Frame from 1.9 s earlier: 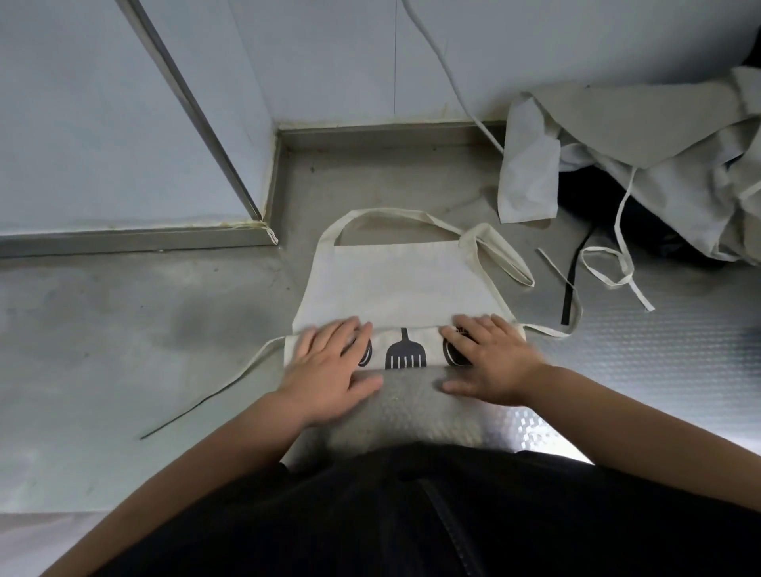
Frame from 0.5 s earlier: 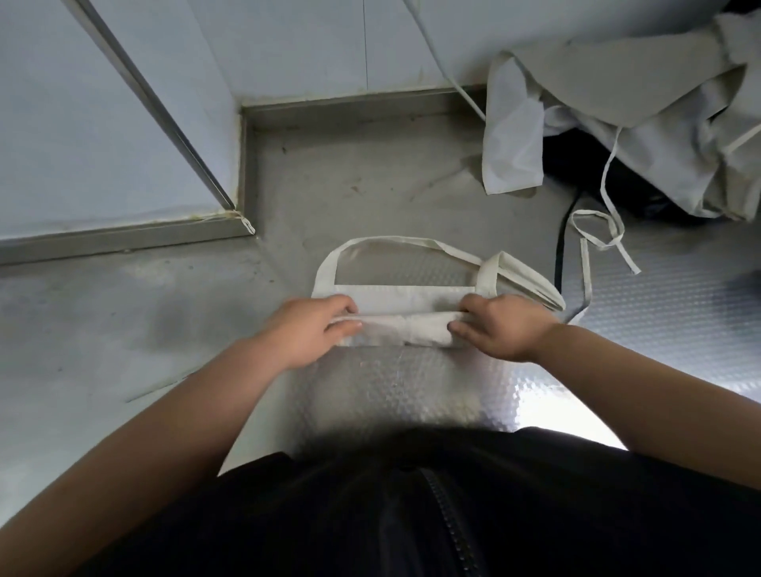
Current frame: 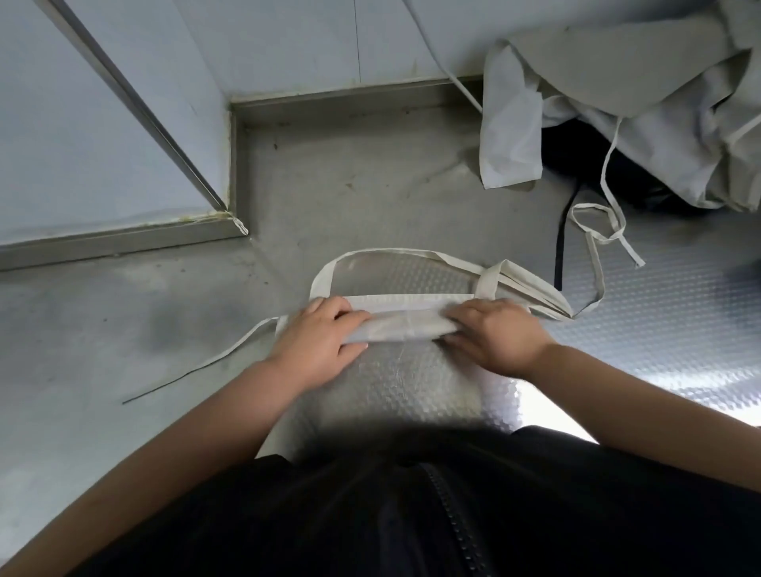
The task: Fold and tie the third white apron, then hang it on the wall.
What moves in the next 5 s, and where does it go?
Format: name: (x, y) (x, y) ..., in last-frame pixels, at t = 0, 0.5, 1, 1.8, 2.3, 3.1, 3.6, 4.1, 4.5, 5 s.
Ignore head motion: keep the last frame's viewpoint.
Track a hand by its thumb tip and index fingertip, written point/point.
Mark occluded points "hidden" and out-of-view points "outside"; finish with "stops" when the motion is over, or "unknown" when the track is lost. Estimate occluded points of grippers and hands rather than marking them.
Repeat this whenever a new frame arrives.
white apron with dark utensil print: (404, 321) (402, 331) (391, 338) (419, 338) (433, 336) (411, 340) (414, 349) (415, 356) (411, 357) (405, 359)
left hand: (369, 349)/(362, 322) (362, 339)/(346, 299) (311, 322)/(297, 341) (375, 348)/(382, 337) (369, 351)/(377, 346) (404, 346)/(404, 333) (399, 317)/(405, 329) (409, 323)/(413, 342) (406, 332)/(416, 337) (408, 331)/(412, 331)
right hand: (442, 341)/(450, 323) (436, 345)/(433, 312) (439, 364)/(403, 335) (442, 359)/(415, 336) (469, 323)/(486, 332) (422, 354)/(407, 320) (421, 319)/(417, 342) (419, 326)/(410, 354) (426, 304)/(415, 351) (398, 347)/(429, 364)

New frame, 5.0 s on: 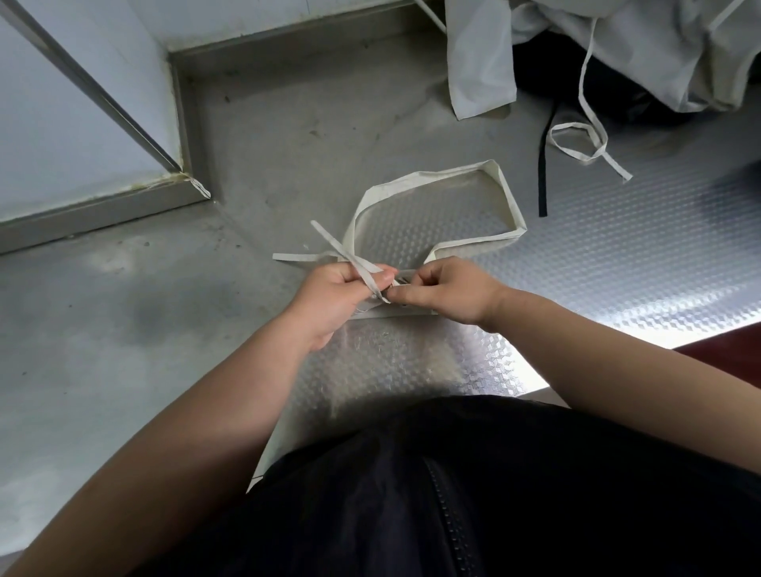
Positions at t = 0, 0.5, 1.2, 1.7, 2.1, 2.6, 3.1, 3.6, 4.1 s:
left hand: (392, 274)/(396, 272) (388, 275)/(394, 267) (381, 272)/(394, 273) (382, 276)/(395, 272) (367, 266)/(374, 263) (351, 276)/(358, 279) (348, 277)/(352, 280) (341, 287)/(338, 300) (351, 302)/(351, 305)
right hand: (383, 291)/(418, 304) (405, 255)/(408, 293) (391, 272)/(401, 302) (389, 266)/(401, 296) (409, 277)/(427, 281) (459, 241)/(443, 284) (426, 287)/(459, 300) (429, 293)/(457, 293) (435, 312)/(427, 316)

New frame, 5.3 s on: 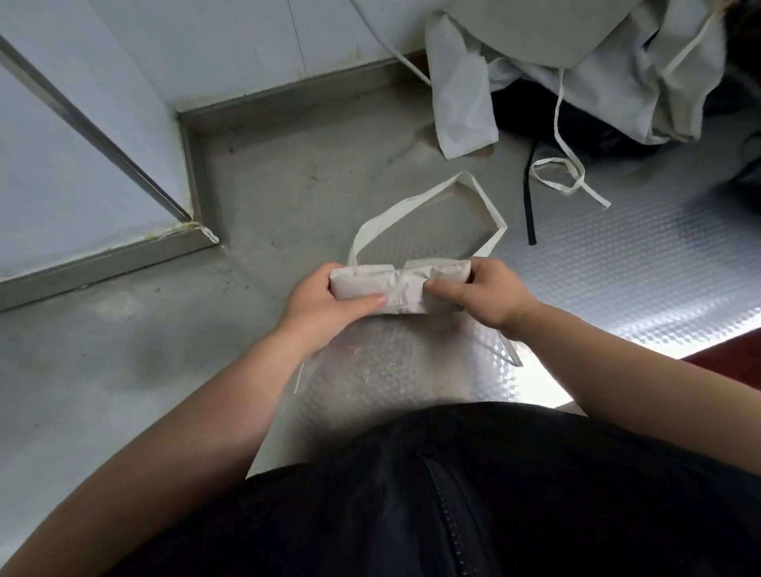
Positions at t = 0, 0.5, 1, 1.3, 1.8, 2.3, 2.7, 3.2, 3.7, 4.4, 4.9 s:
white apron with dark utensil print: (402, 287) (389, 290) (394, 313) (397, 310) (396, 301) (394, 312) (389, 313) (384, 317) stops
left hand: (384, 295)/(361, 283) (382, 275)/(356, 287) (379, 298)/(363, 306) (390, 295)/(357, 309) (378, 291)/(386, 294) (366, 302)/(383, 304) (373, 314)/(377, 302) (370, 290)/(384, 287) (380, 291)/(376, 296) (375, 290)/(374, 295) (374, 282)/(376, 294)
right hand: (423, 283)/(432, 288) (395, 287)/(426, 295) (393, 310)/(420, 335) (406, 295)/(427, 303) (397, 303)/(411, 281) (401, 306)/(420, 313) (418, 316)/(404, 310) (386, 297)/(388, 311) (371, 291)/(388, 322) (374, 302)/(390, 309) (390, 297)/(392, 300)

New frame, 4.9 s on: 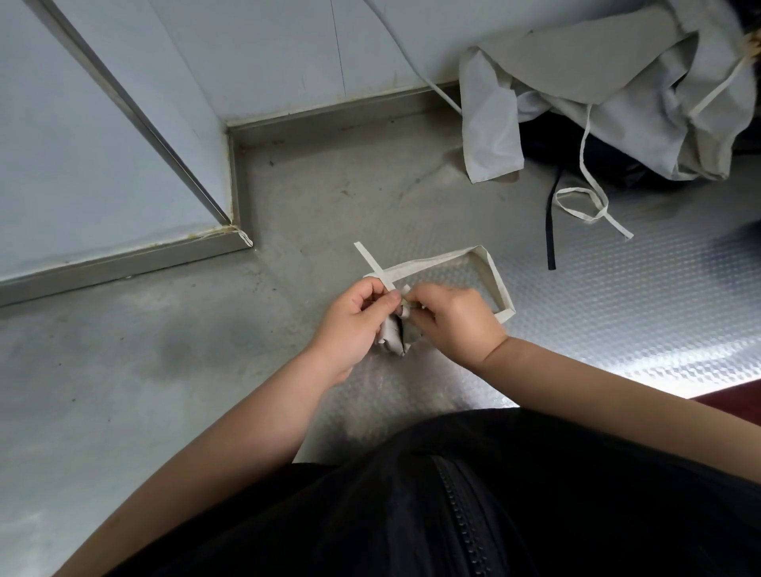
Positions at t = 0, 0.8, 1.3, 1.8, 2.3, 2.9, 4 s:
white apron with dark utensil print: (398, 331) (400, 324) (406, 318) (405, 333) (408, 343) (415, 349) (389, 364)
left hand: (395, 293)/(396, 304) (367, 321)/(367, 326) (380, 303)/(388, 301) (401, 303)/(400, 314) (397, 318)/(398, 311) (401, 322)/(404, 314) (398, 377)/(380, 317)
right hand: (409, 309)/(411, 312) (429, 283)/(427, 312) (435, 276)/(428, 292) (396, 295)/(399, 297) (410, 318)/(415, 332) (412, 319)/(416, 338) (398, 342)/(398, 336)

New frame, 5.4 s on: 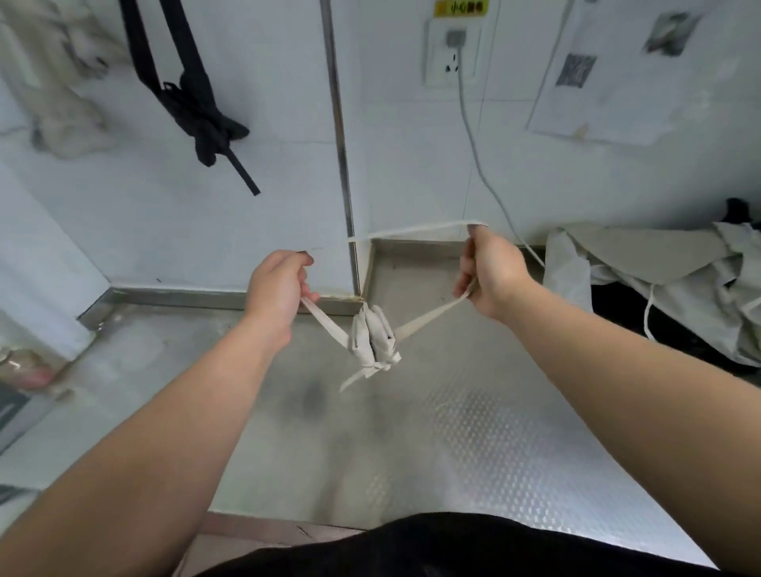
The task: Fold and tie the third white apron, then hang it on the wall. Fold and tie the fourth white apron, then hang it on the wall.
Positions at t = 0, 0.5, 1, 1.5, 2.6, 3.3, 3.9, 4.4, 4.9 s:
white apron with dark utensil print: (373, 339) (362, 312) (290, 276) (15, 54) outside outside stops
left hand: (306, 262)/(311, 262) (205, 88)/(247, 135) outside unknown
right hand: (466, 232)/(467, 252) (401, 88)/(428, 102) outside outside outside outside outside outside outside

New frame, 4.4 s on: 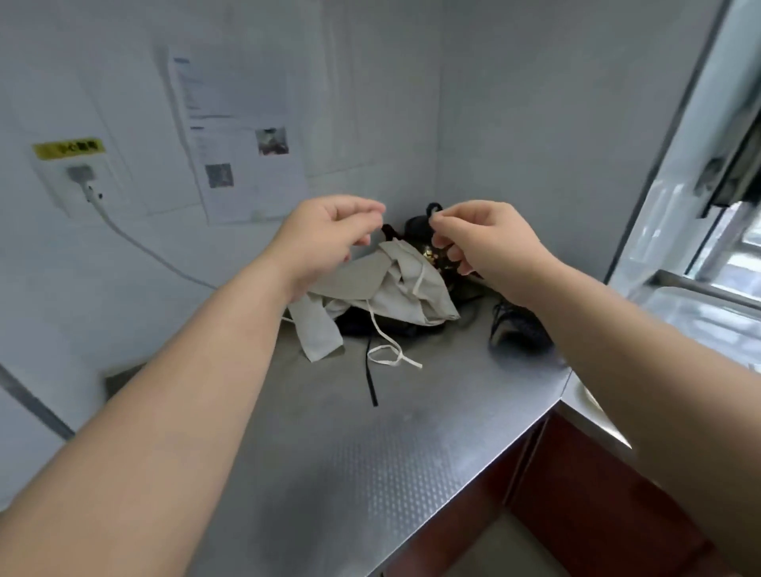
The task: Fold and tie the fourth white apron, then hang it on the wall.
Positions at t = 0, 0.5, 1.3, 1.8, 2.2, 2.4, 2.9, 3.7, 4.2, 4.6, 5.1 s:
white apron with utensil print: (375, 289) (375, 289) (390, 291) (441, 319) (457, 421) (428, 466) (387, 457) outside outside outside outside
left hand: (373, 210)/(384, 206) (409, 257)/(404, 244) (405, 301)/(392, 286) (425, 287)/(409, 296) (402, 349)/(388, 370) (333, 412)/(311, 421) (264, 412)/(288, 380) outside outside outside outside
right hand: (426, 216)/(421, 229) (457, 244)/(449, 245) (424, 270)/(420, 273) (457, 286)/(467, 248) (425, 330)/(453, 328) (421, 344)/(425, 345) (391, 454)/(358, 372) outside (512, 438)/(507, 452) (646, 491)/(646, 490) (631, 425)/(606, 426)

